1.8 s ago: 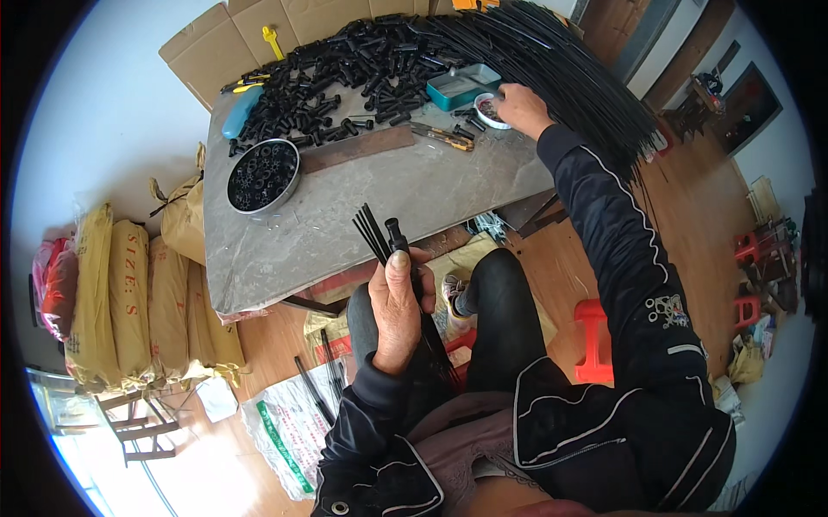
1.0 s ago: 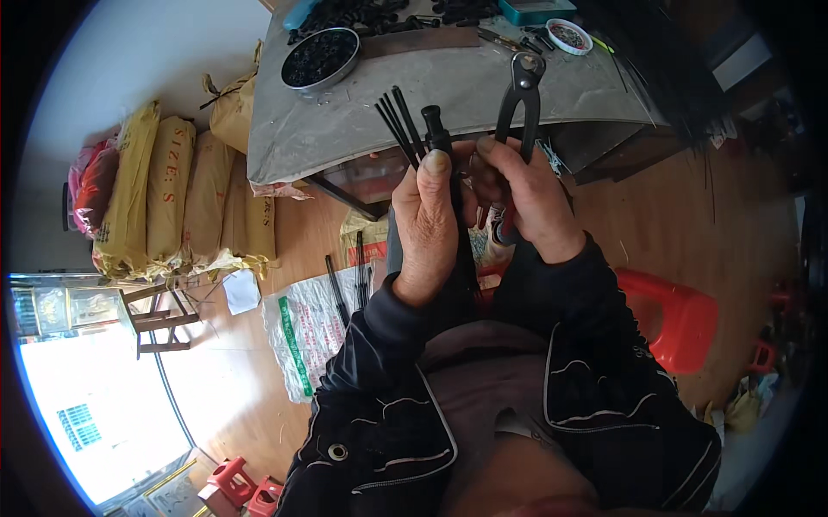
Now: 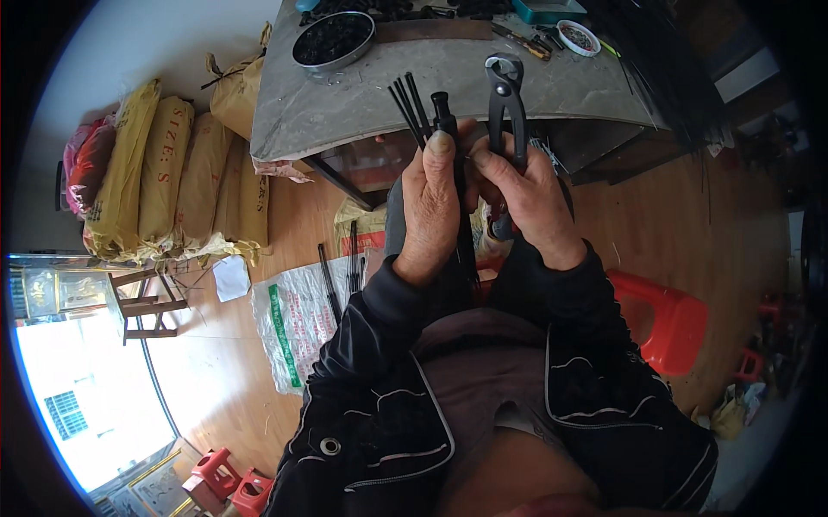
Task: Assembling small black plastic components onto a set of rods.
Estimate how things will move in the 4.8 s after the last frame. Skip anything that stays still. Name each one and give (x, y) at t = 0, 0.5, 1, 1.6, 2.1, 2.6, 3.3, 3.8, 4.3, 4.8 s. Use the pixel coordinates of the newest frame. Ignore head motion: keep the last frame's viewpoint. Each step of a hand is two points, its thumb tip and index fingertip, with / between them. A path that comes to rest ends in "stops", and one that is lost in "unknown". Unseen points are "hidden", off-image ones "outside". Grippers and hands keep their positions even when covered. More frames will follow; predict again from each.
red-handled pincers: (507, 140) (503, 139) (501, 134) (555, 233) (547, 192) (558, 225) (526, 139) (508, 77) stops
black rod assembly with plastic fittings: (458, 194) (452, 194) (453, 197) (470, 197) (467, 199) (466, 201) (466, 186) (358, 105) (578, 190) (499, 206)
left hand: (437, 132)/(471, 130) (428, 132)/(470, 131) (434, 131)/(478, 142) (462, 126)/(504, 168) (452, 126)/(500, 168) (446, 119)/(497, 163) (458, 103)/(486, 133) (309, 42)/(358, 66) (521, 186)/(541, 208) (520, 163)/(524, 146)
right hand: (479, 149)/(472, 163) (474, 154)/(468, 164) (481, 151)/(474, 150) (546, 248)/(534, 253) (537, 208)/(542, 207) (546, 236)/(540, 241) (530, 159)/(544, 141) (492, 90)/(508, 71) (658, 190)/(635, 190) (491, 208)/(499, 190)

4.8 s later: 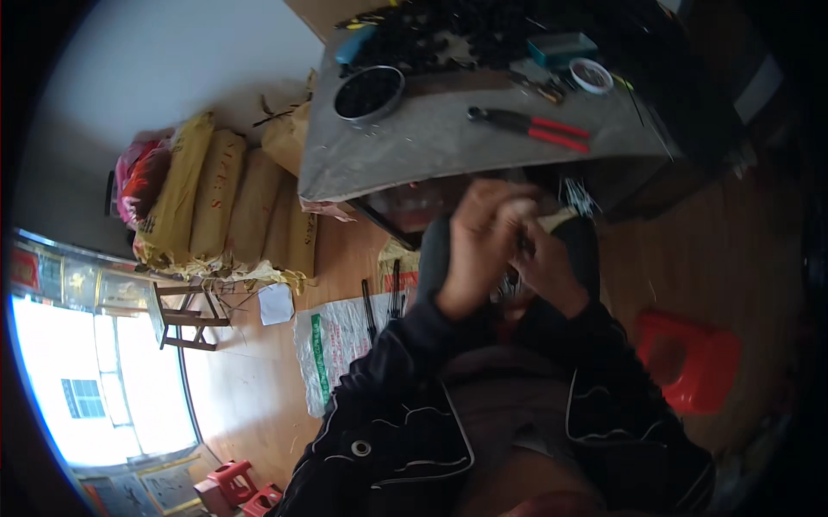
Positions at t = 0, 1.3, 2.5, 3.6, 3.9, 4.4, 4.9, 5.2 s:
black rod assembly with plastic fittings: (515, 246) (508, 252) (502, 218) (503, 232) stops
left hand: (523, 206)/(529, 190) (530, 203)/(530, 216) (477, 159)/(496, 156) (478, 162)/(489, 165) (478, 164)/(493, 161) (471, 163)/(488, 163) (473, 162)/(490, 164) (482, 159)/(493, 162)
right hand: (513, 248)/(521, 231) (510, 229)/(512, 226) (490, 205)/(490, 205) (488, 205)/(488, 212) (485, 208)/(486, 214) (482, 207)/(484, 215) (484, 208)/(487, 215) (485, 202)/(490, 210)

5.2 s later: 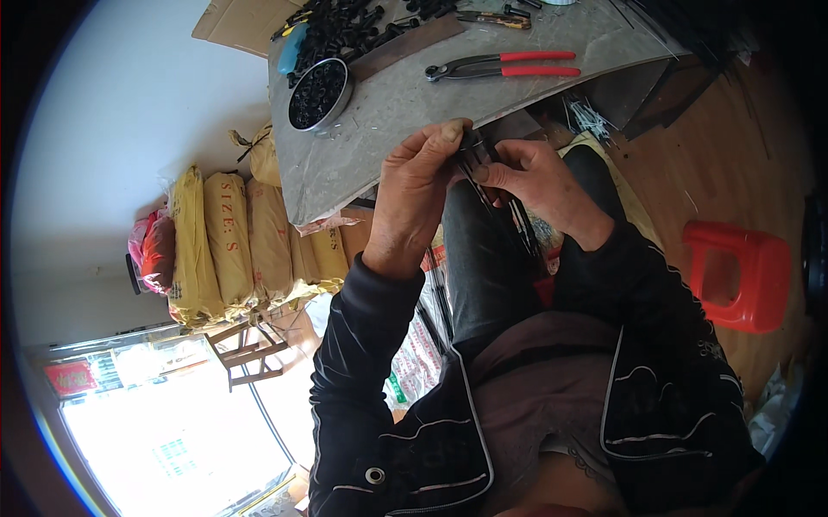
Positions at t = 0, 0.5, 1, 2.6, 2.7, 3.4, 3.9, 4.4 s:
black rod assembly with plastic fittings: (505, 202) (516, 205) (520, 210) (503, 218) (502, 219) (456, 233) (447, 226) (473, 253)
left hand: (448, 130)/(466, 127) (472, 155)/(468, 129) (470, 170)/(474, 142) (473, 175)/(465, 159) (473, 174)/(465, 159) (402, 180)/(441, 177) (381, 183)/(435, 173) (388, 203)/(429, 210)
right hand: (475, 174)/(485, 180) (489, 168)/(489, 177) (491, 179)/(501, 185) (487, 188)/(493, 196) (486, 189)/(492, 198) (460, 178)/(462, 150) (425, 172)/(438, 169) (427, 198)/(448, 212)

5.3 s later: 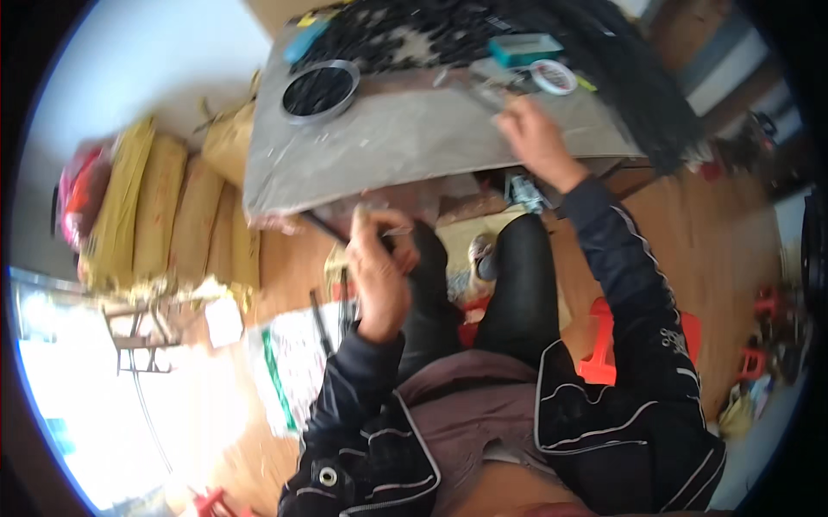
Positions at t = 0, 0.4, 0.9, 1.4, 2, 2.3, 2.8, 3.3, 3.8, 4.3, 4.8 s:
red-handled pincers: (502, 103) (501, 209) (486, 258) (483, 276) (498, 257) (504, 275) (494, 295) (495, 290) (485, 287) (538, 61) (543, 55)
black rod assembly with plastic fittings: (404, 265) (422, 266) (419, 272) (414, 274) (422, 272) (426, 280) (425, 289) (430, 283) (434, 279) (414, 261) (419, 246)
left hand: (347, 217)/(398, 231) (374, 202)/(424, 221) (372, 196)/(421, 219) (354, 208)/(413, 221) (378, 206)/(421, 224) (388, 208)/(431, 231) (384, 214)/(437, 232) (392, 210)/(440, 236) (391, 215)/(429, 224) (366, 211)/(417, 227) (372, 199)/(421, 217)
right hand: (495, 125)/(501, 119) (524, 213)/(526, 200) (507, 274)/(506, 248) (495, 308)/(499, 310) (529, 295)/(518, 271) (520, 292)/(517, 299) (506, 301)/(504, 335) (502, 297)/(490, 313) (470, 300)/(486, 323) (540, 71)/(548, 68) (546, 65)/(554, 63)

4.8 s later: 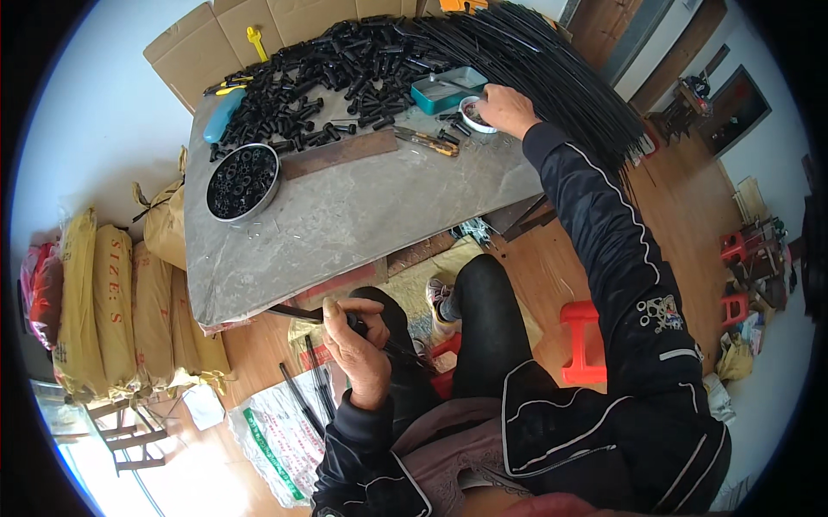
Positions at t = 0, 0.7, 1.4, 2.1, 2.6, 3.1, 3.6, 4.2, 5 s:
red-handled pincers: (476, 92) (413, 237) (353, 306) (359, 303) (358, 354) (430, 367) (452, 378) (464, 342) (419, 192)
black rod assembly with plastic fittings: (380, 341) (382, 365) (345, 397) (350, 396) (342, 407) (344, 402) (367, 398) (373, 399) (183, 400)
left hand: (323, 303)/(376, 309) (353, 325)/(374, 283) (312, 353)/(335, 313) (317, 352)/(338, 313) (289, 355)/(335, 326) (286, 342)/(351, 334) (313, 339)/(382, 342) (317, 328)/(378, 335) unknown
right hand: (480, 103)/(488, 98) (392, 264)/(405, 280) (334, 338)/(337, 338) (336, 336)/(341, 333) (344, 381)/(347, 378) (422, 399)/(408, 383) (446, 409)/(442, 407) (467, 371)/(463, 363) (404, 212)/(418, 185)

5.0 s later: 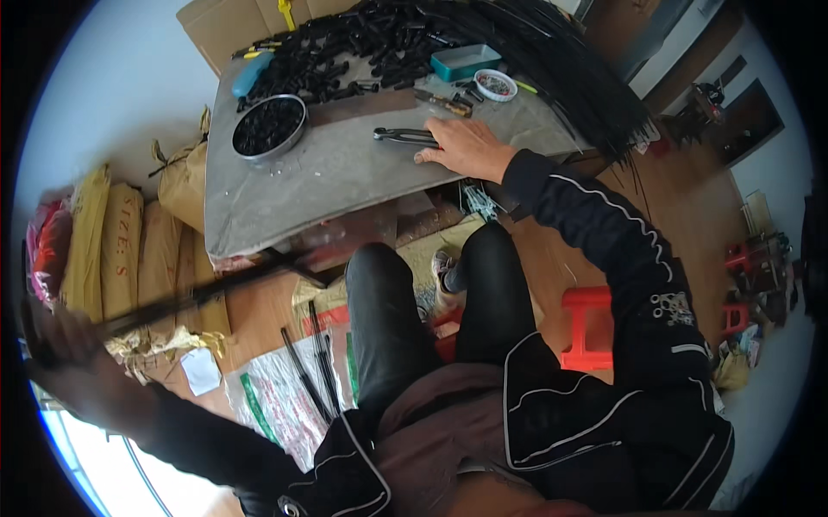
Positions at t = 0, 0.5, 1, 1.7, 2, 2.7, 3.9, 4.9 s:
red-handled pincers: (437, 140) (447, 126) stops
black rod assembly with plastic fittings: (181, 302) (327, 358) stops
bunch of loose thin black rods: hidden hidden (544, 62) (552, 51) (570, 34) (384, 47) (383, 59) (399, 54)
right hand: (422, 156)/(436, 134) (472, 80)/(480, 78) (531, 60)/(538, 58) (542, 38)/(548, 44) (545, 23)/(557, 38) (412, 86)/(418, 114) (425, 93)/(398, 109) (452, 126)/(432, 152)

